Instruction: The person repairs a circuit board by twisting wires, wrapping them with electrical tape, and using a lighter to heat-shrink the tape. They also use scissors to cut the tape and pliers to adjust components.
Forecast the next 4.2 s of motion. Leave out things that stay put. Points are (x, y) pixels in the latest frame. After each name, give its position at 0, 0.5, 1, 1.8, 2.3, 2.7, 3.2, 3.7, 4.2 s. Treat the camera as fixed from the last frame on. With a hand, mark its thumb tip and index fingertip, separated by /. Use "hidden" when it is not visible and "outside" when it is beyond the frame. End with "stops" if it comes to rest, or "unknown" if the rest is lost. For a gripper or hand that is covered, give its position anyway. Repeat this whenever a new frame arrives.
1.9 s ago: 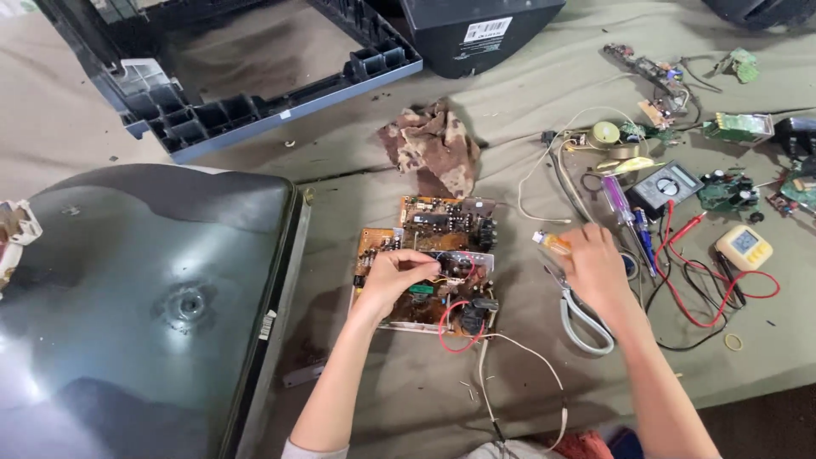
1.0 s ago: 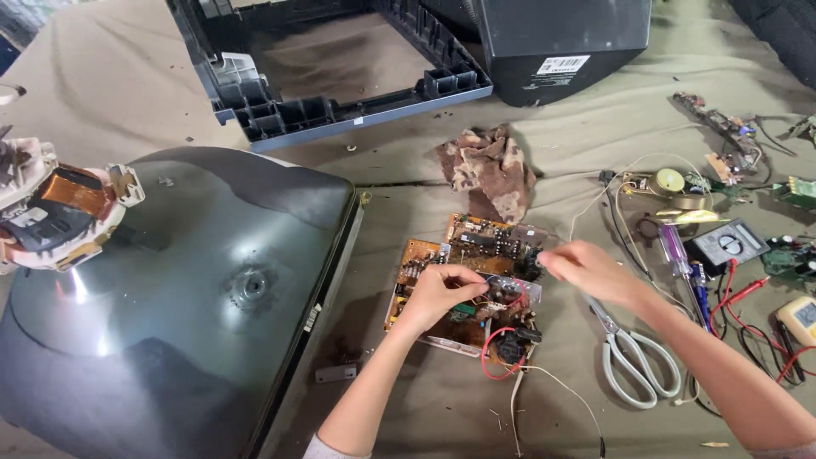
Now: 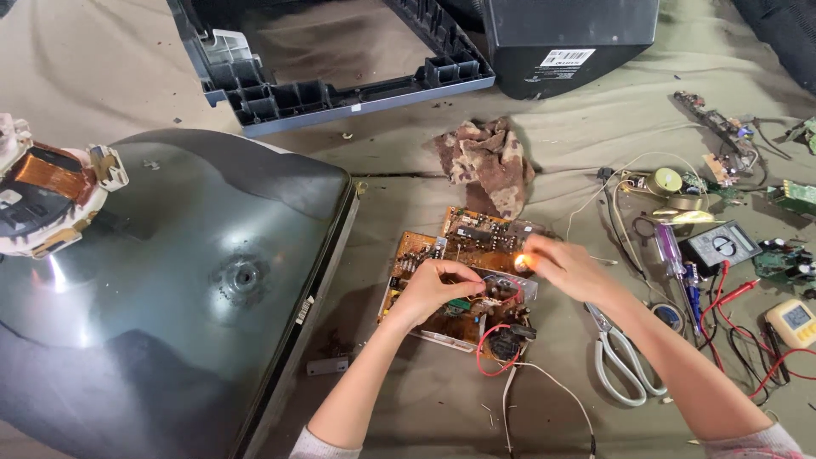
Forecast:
orange lighter: (533, 261) (519, 268) (569, 265) (529, 301) (535, 300) (536, 306) (536, 293) (538, 301) (542, 298)
left hand: (485, 289)/(482, 279) (486, 290)/(484, 281) (487, 290)/(485, 281) (492, 287)/(484, 257) (495, 282)/(486, 261) (495, 286)/(483, 269) (491, 284)/(483, 266) (492, 284)/(498, 280) (490, 283)/(499, 278)
right hand: (528, 260)/(531, 267) (511, 272)/(515, 269) (550, 274)/(541, 270) (507, 276)/(503, 283) (512, 275)/(508, 275) (514, 277)/(508, 281) (508, 280)/(509, 274) (513, 276)/(507, 280) (514, 276)/(509, 277)

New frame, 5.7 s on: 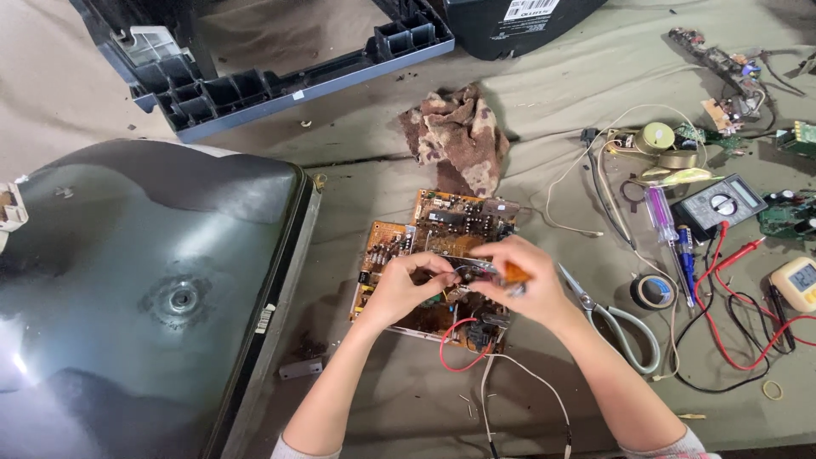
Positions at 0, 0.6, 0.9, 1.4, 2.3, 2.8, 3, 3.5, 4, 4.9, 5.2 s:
orange lighter: (515, 277) (514, 245) (516, 246) (509, 255) (504, 249) (488, 256) (487, 258) (509, 251) (497, 279) (499, 284) (494, 297)
right hand: (476, 281)/(476, 250) (509, 246)/(503, 226) (506, 251)/(505, 233) (497, 261)/(504, 234) (495, 251)/(508, 263) (480, 263)/(486, 257) (476, 267)/(483, 258) (493, 278)/(487, 253) (465, 285)/(466, 279) (464, 284)/(466, 273) (466, 282)/(466, 282)

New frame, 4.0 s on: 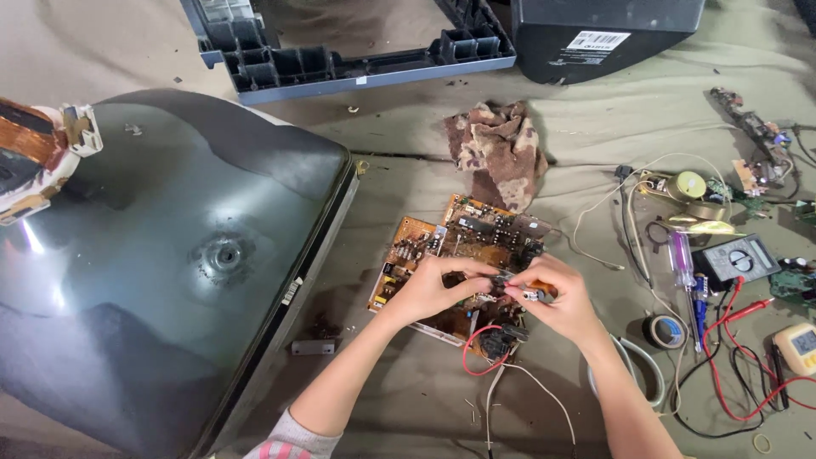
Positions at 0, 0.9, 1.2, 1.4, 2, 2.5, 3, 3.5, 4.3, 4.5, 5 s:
orange lighter: (539, 291) (539, 298) (530, 310) (530, 309) (533, 307) (528, 314) (537, 310) (539, 306) (546, 291) (568, 287) (585, 250)
left hand: (486, 282)/(497, 271) (491, 287)/(495, 287) (490, 291)/(493, 292) (487, 287)/(496, 286) (492, 280)/(496, 282) (447, 233)/(465, 229) (464, 260)/(477, 257) (475, 273)/(479, 276) (464, 259)/(469, 257) (464, 261)/(470, 262) (451, 253)/(467, 244)
right hand: (506, 291)/(507, 285) (506, 290)/(510, 279) (508, 288)/(508, 288) (511, 286)/(511, 287) (510, 286)/(510, 286) (506, 284)/(504, 276) (516, 284)/(522, 287) (516, 281)/(517, 280) (528, 270)/(536, 281) (546, 263)/(554, 284) (582, 258)/(596, 249)

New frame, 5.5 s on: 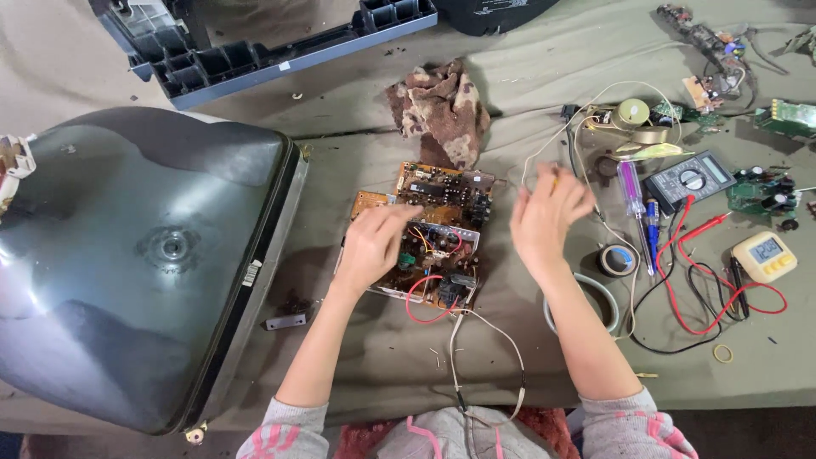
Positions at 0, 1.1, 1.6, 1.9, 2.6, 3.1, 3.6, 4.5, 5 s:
grey-handled scissors: (592, 300) (592, 300) (592, 300) (592, 300) (592, 300) (592, 300) (592, 300) (592, 300) (559, 281)
left hand: (406, 223)/(419, 210) (402, 236)/(403, 225) (452, 255)/(437, 226) (445, 252)/(440, 237) (440, 251)/(443, 230) (438, 239)/(444, 224) (444, 236)/(446, 222) (435, 236)/(437, 212) (445, 239)/(432, 236)
right hand: (524, 196)/(540, 171) (463, 267)/(459, 247) (480, 281)/(466, 261) (480, 275)/(467, 261) (468, 253)/(462, 242) (446, 239)/(442, 240) (451, 238)/(450, 228) (450, 236)/(453, 246) (561, 289)/(586, 250)

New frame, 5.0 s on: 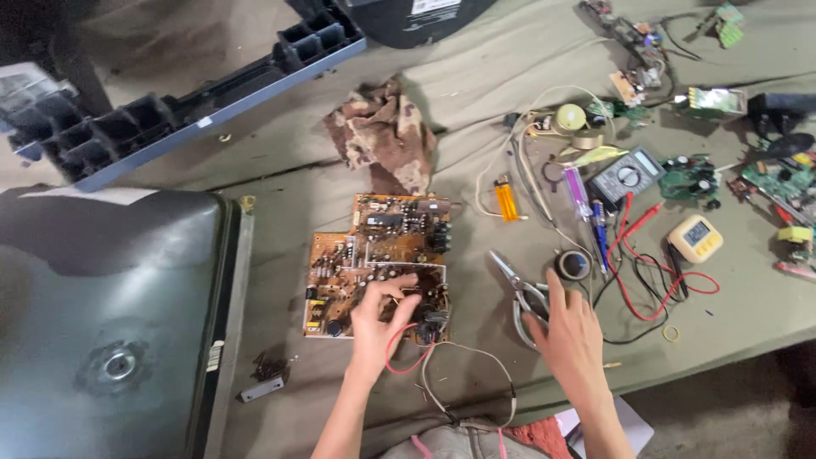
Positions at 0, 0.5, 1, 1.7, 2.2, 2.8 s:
grey-handled scissors: (525, 296) (544, 303) (577, 288) (583, 285) stops
brown circuit board with wires: (380, 265) (380, 265) (380, 265) (380, 265) (379, 269) (421, 291)
left hand: (415, 299)/(401, 298) (390, 286)/(407, 273) (392, 302)/(402, 284) (444, 349)/(430, 304) (443, 335)/(432, 304) (450, 399)/(465, 365)
right hand: (529, 313)/(547, 273) (557, 330)/(569, 293) (580, 312)/(597, 294) (520, 335)/(515, 320) (544, 335)/(540, 323) (588, 317)/(602, 273)

